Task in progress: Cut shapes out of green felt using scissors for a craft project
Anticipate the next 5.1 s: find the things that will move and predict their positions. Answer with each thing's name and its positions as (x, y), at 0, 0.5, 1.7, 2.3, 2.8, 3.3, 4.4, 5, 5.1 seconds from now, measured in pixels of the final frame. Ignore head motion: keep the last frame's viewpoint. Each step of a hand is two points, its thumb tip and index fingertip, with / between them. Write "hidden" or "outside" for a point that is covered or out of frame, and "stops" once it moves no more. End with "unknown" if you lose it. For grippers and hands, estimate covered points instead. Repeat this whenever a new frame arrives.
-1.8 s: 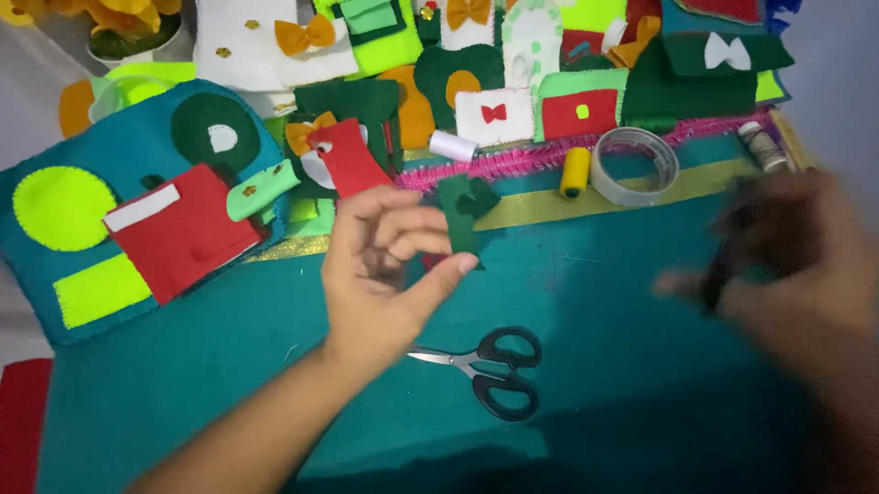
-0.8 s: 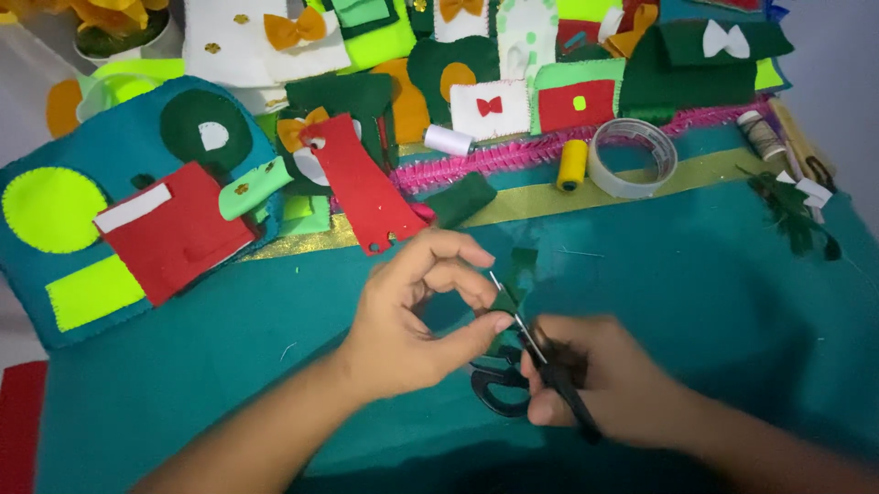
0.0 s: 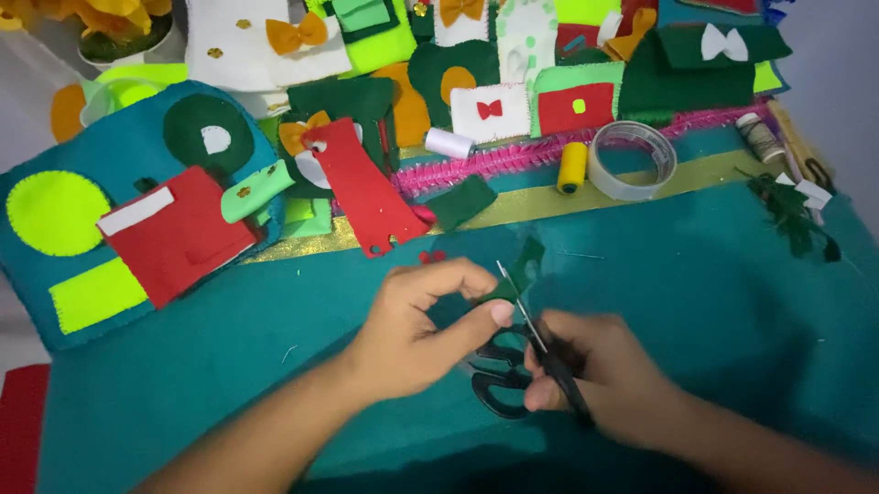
dark green felt piece: (514, 279) (515, 280) (511, 292) (494, 277) (495, 280) (494, 276) (504, 282) stops
left hand: (509, 306)/(500, 312) (500, 300)/(495, 305) (498, 293)/(498, 293) (499, 301)/(462, 317) (502, 299)/(496, 315) (498, 298)/(492, 313) (506, 306)/(504, 313) (500, 298)/(497, 299) (502, 298)/(502, 301)

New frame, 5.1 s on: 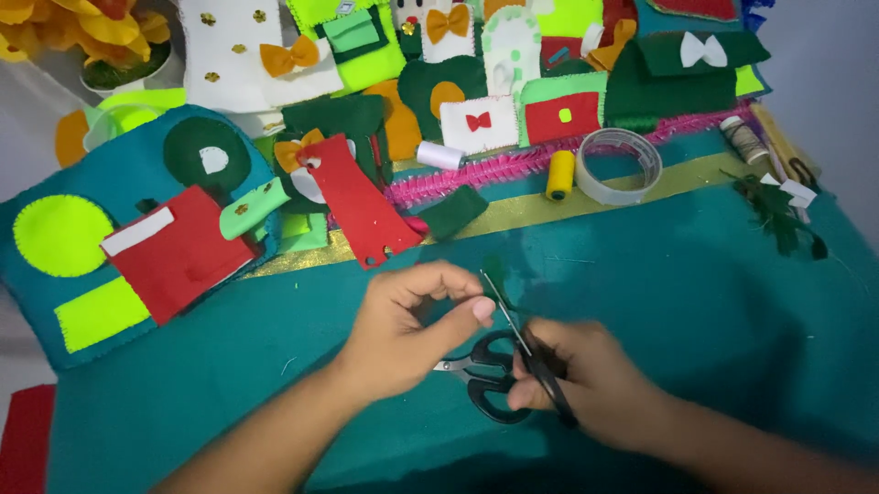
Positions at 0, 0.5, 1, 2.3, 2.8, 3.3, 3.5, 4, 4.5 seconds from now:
dark green felt piece: (496, 284) (498, 293) (496, 283) (508, 287) (513, 287) (515, 293) (514, 291) (513, 289) (512, 301)

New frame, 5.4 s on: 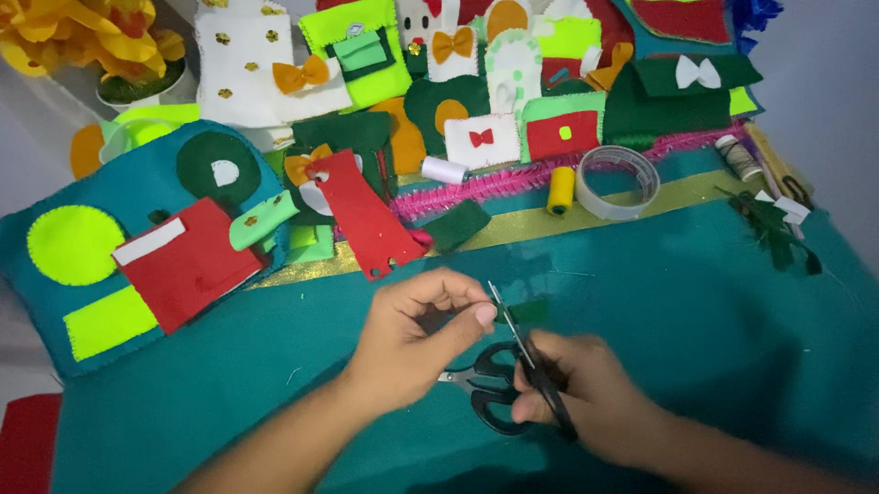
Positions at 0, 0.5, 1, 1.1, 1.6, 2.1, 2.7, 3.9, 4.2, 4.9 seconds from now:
dark green felt piece: (521, 313) (520, 308) (519, 310) (517, 311) (519, 314) (514, 303) (510, 308) (514, 328) (510, 321) (515, 330)

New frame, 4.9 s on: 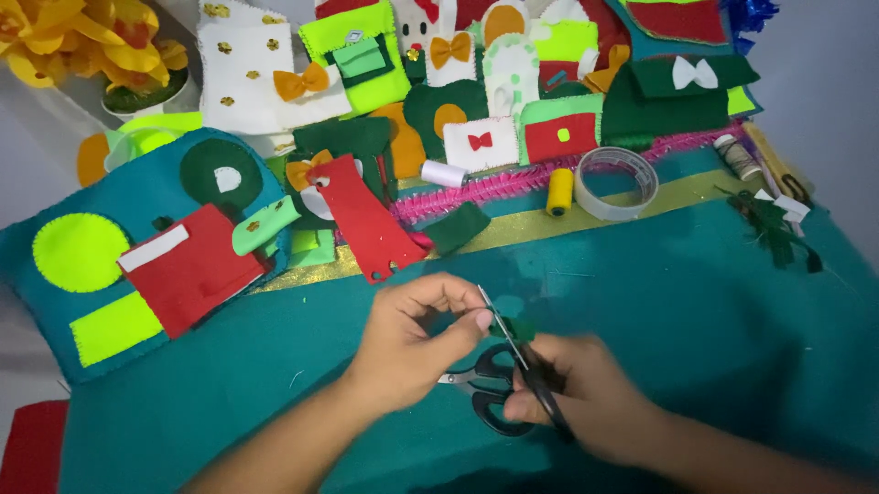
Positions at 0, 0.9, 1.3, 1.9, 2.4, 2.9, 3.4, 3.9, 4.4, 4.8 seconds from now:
black-handled scissors: (526, 368) (607, 284) (627, 283) (629, 286) (619, 287) (593, 296) (594, 295) (573, 309) (544, 368) (542, 360)
dark green felt piece: (514, 331) (499, 351) (499, 351) (499, 351) (499, 351) (499, 351) (499, 351) (477, 292) (492, 292) (499, 305)
left hand: (490, 316)/(489, 317) (462, 282)/(467, 280) (457, 293)/(452, 286) (444, 278)/(447, 273) (453, 286)/(466, 263) (349, 215)/(373, 216) (489, 344)/(486, 299) (485, 307)/(482, 279) (493, 312)/(482, 304) (499, 330)/(495, 313)
right hand: (502, 408)/(522, 399) (570, 314)/(588, 287) (586, 306)/(609, 284) (585, 307)/(604, 282) (580, 311)/(600, 286) (559, 330)/(580, 289) (567, 332)/(573, 264) (556, 346)/(572, 328) (521, 413)/(534, 374) (517, 407)/(527, 380)

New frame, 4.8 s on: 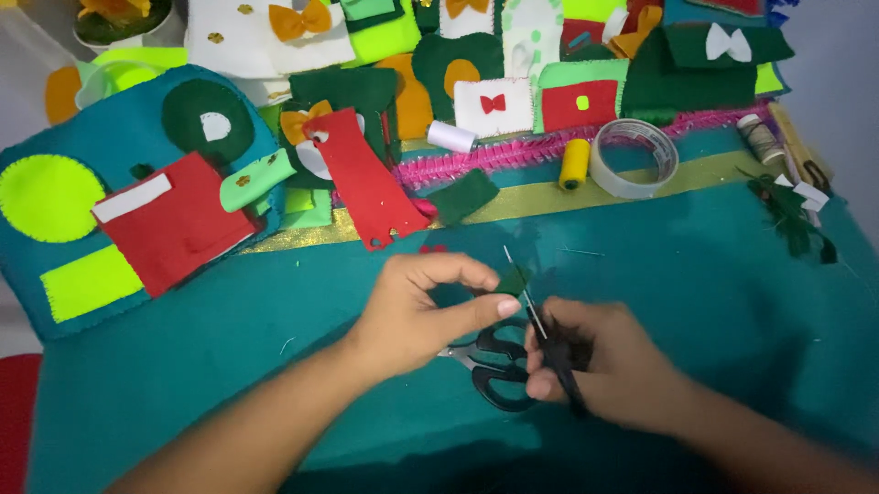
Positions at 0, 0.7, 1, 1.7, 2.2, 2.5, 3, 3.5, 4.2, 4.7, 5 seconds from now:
dark green felt piece: (510, 281) (509, 278) (510, 271) (500, 263) (502, 252) (500, 262) (476, 251) (481, 255) (496, 255) (501, 263) (501, 264)
left hand: (509, 308)/(505, 289) (509, 301)/(504, 296) (502, 284)/(500, 289) (474, 261)/(459, 278) (498, 275)/(499, 266) (497, 272)/(501, 280) (502, 277)/(483, 289) (498, 275)/(470, 299) (497, 279)/(494, 278) (502, 286)/(498, 285) (496, 279)/(498, 284)

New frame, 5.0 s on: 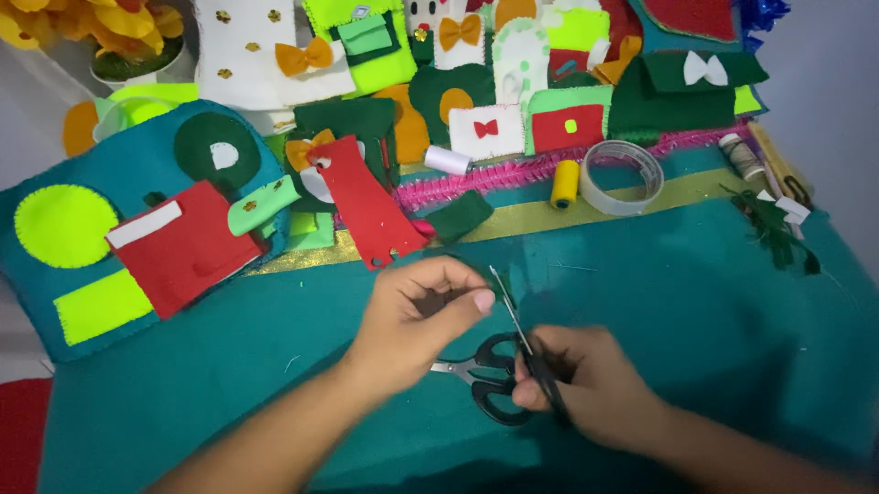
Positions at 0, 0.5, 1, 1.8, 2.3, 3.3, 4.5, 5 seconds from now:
black-handled scissors: (530, 354) (534, 365) (530, 357) (516, 387) (522, 369) (531, 349) (533, 350) (537, 354)
dark green felt piece: (494, 280) (501, 290) (499, 297) (465, 309) (469, 294) (510, 256) (521, 263) (518, 273)
left hand: (490, 294)/(492, 299) (499, 308)/(496, 314) (489, 296)/(488, 300) (465, 269)/(479, 247) (443, 256)/(447, 233) (496, 295)/(492, 302) (504, 305)/(502, 308) (495, 296)/(497, 301)
right hand: (508, 392)/(522, 388) (508, 399)/(526, 396) (507, 392)/(528, 391) (500, 434)/(525, 419) (499, 401)/(525, 401) (508, 384)/(521, 385) (508, 384)/(526, 384) (511, 387)/(529, 387)

